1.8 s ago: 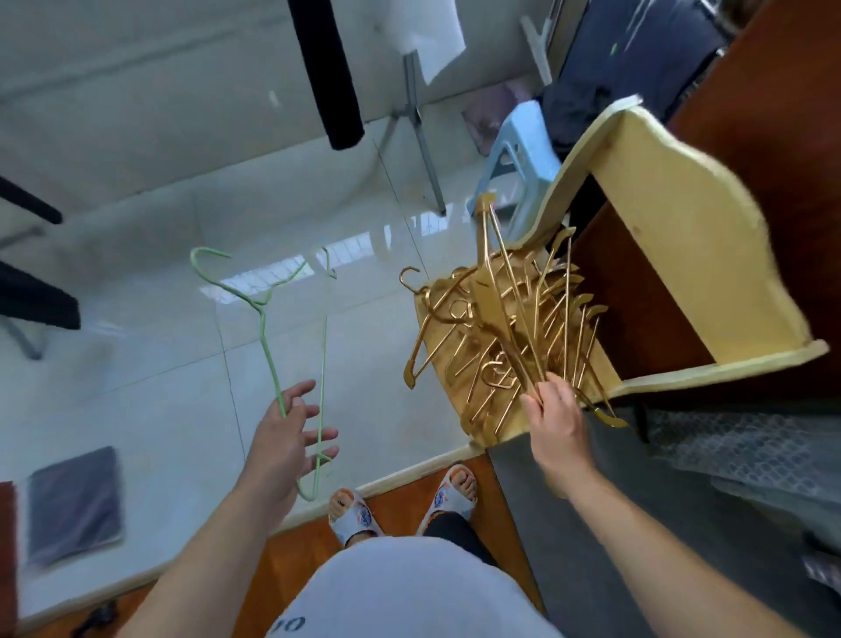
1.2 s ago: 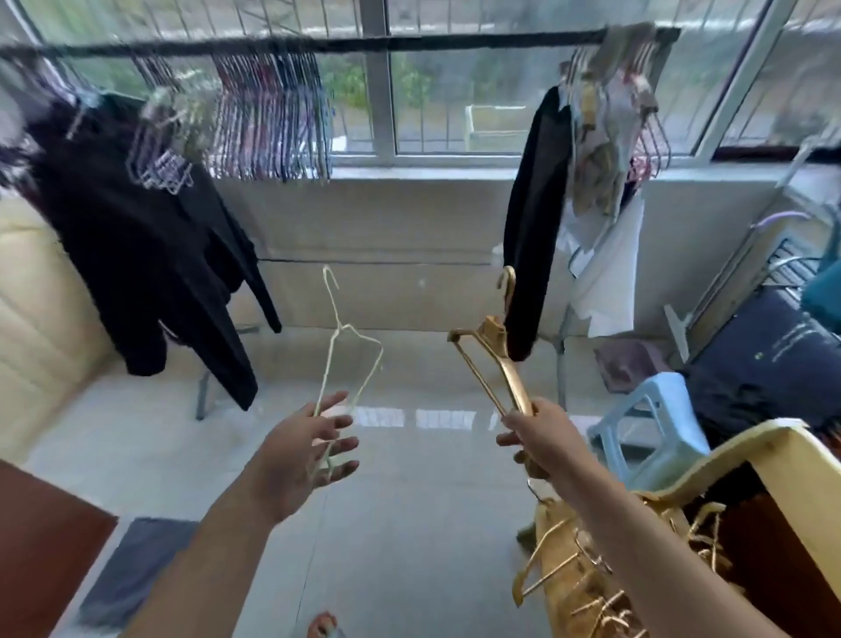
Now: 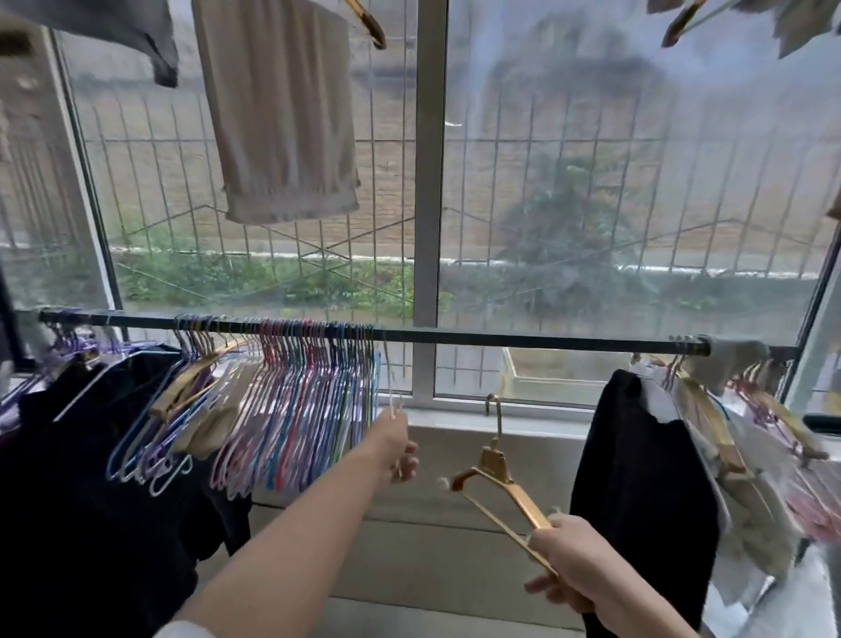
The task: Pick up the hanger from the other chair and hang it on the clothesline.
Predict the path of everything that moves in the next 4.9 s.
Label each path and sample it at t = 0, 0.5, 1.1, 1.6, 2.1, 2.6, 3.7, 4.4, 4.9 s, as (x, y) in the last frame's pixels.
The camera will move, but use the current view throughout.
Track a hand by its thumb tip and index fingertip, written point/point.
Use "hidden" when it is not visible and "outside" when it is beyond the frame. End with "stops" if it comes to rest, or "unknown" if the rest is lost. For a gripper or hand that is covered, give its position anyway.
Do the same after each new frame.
light green wire hanger: (390, 392) (383, 413) (372, 419) (372, 419) hidden hidden hidden hidden hidden
gold hanger: (506, 500) (485, 461) (401, 388) (379, 400) (378, 418) stops
left hand: (406, 412)/(407, 415) (391, 444)/(366, 415) (286, 449)/(286, 421) (274, 465)/(280, 442) outside unknown
right hand: (544, 550)/(540, 549) (513, 499)/(511, 500) (405, 425)/(410, 426) (376, 432)/(393, 438) outside unknown

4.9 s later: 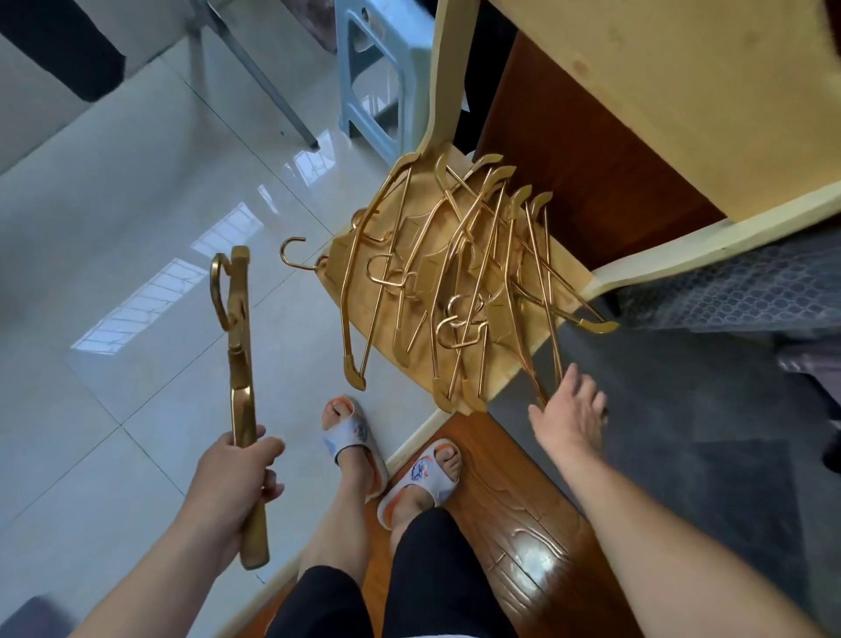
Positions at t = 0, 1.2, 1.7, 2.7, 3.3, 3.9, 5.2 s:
gold hanger: (242, 375) outside hidden hidden hidden hidden hidden
gold hanger: (523, 303) (387, 270) hidden hidden hidden hidden hidden
left hand: (281, 446)/(272, 433) (23, 529)/outside unknown
right hand: (531, 406)/(580, 367) (458, 455)/(474, 436) unknown

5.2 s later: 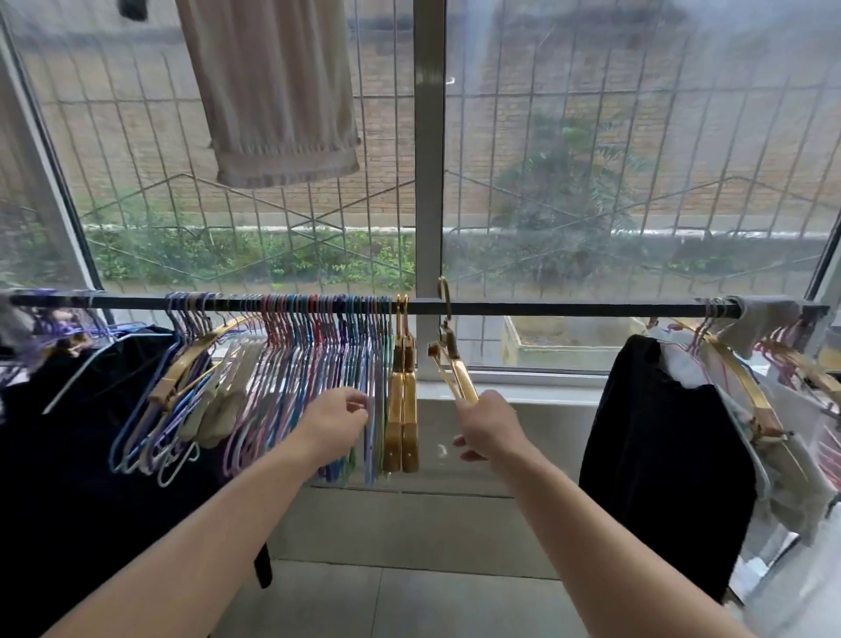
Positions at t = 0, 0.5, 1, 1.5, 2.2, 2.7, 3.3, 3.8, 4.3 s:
gold hanger: (455, 366) (434, 382) (417, 390) stops
left hand: (363, 411)/(368, 396) (355, 433)/(366, 423) (529, 631)/outside outside outside outside outside outside outside
right hand: (460, 399)/(467, 410) (422, 406)/(433, 420) outside unknown

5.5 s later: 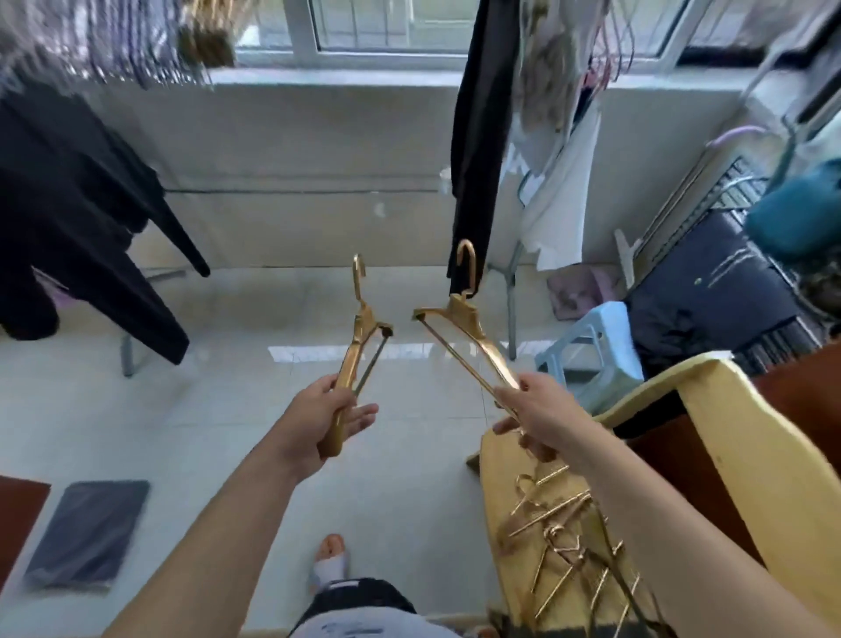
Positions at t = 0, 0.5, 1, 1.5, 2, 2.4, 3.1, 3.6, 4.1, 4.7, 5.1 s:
gold hanger: (359, 355) (235, 131) outside outside outside (251, 6) stops
gold hanger: (470, 339) (382, 137) (371, 50) (359, 41) (345, 35) (320, 10) outside outside hidden hidden hidden
gold hanger: (618, 579) (618, 579) (618, 579) (618, 579) (618, 579) (618, 579) (618, 579) (618, 579) (618, 579) (618, 579) (611, 530)
left hand: (355, 402)/(358, 386) (204, 168)/(215, 156) outside outside outside outside outside (164, 23)/(177, 24) (386, 292)/(392, 300) (501, 480)/(508, 488) (515, 527)/(522, 535)
right hand: (502, 388)/(502, 400) (371, 167)/(383, 183) (363, 65)/(370, 79) (358, 55)/(365, 67) (342, 50)/(351, 60) (324, 22)/(332, 36) outside/(253, 7) outside/(285, 12) (455, 356)/(467, 360) (603, 623)/(595, 626) (621, 603)/(648, 566)

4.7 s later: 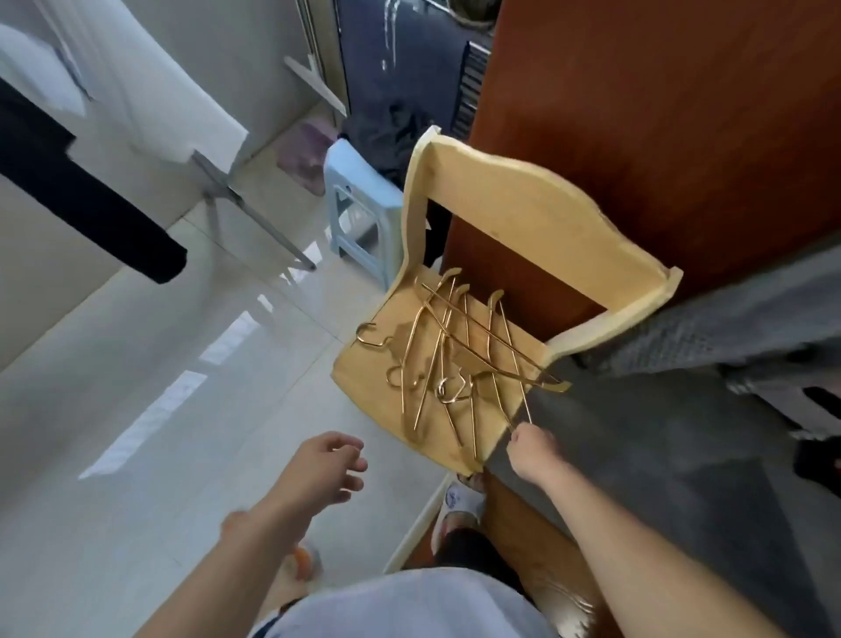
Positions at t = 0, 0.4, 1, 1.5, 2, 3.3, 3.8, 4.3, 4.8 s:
gold hanger: (480, 345) (480, 346) (470, 350) (354, 429) (279, 496) (250, 484) outside outside hidden
gold hanger: (420, 345) (420, 345) (420, 345) (420, 345) (417, 345) (368, 387) (29, 393) outside outside
left hand: (347, 455)/(361, 451) (409, 443)/(419, 441) (422, 476)/(431, 474) (385, 450)/(383, 455) (306, 505)/(299, 505) (286, 530)/(275, 491) outside unknown
right hand: (515, 442)/(513, 446) (519, 396)/(515, 352) (510, 405)/(516, 370) (355, 493)/(352, 468) (399, 427)/(413, 409) (419, 464)/(418, 441) (82, 472)/(110, 468) outside outside

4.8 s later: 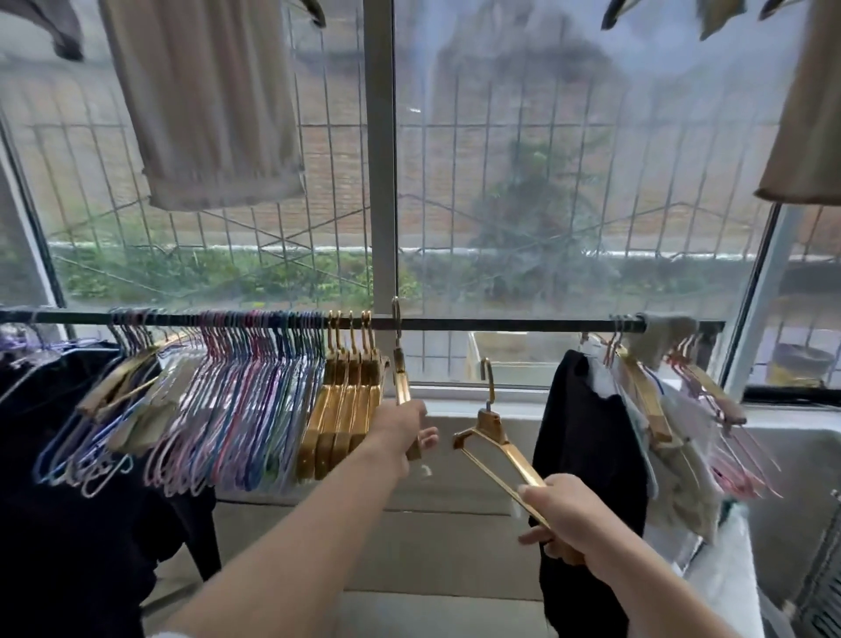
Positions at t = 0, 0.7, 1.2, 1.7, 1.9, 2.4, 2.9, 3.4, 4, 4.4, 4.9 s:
gold hanger: (402, 388) (386, 389) (382, 415) (382, 415) (382, 415) (382, 415) (382, 415) (382, 415) hidden hidden hidden
gold hanger: (499, 458) (481, 438) (459, 440) (457, 425) (454, 421) (394, 360) (376, 384) (371, 406) hidden hidden hidden
left hand: (423, 411)/(421, 408) (397, 414)/(390, 416) (428, 381)/(417, 374) (446, 349)/(440, 357) (446, 351)/(437, 349) (335, 412)/(338, 390) (310, 415)/(317, 389) (423, 453)/(437, 454) outside unknown
right hand: (526, 491)/(535, 501) (507, 472)/(512, 483) (486, 485)/(491, 493) (491, 485)/(494, 491) (486, 481)/(490, 489) (411, 402)/(413, 413) (388, 410)/(398, 426) (469, 505)/(482, 514) unknown

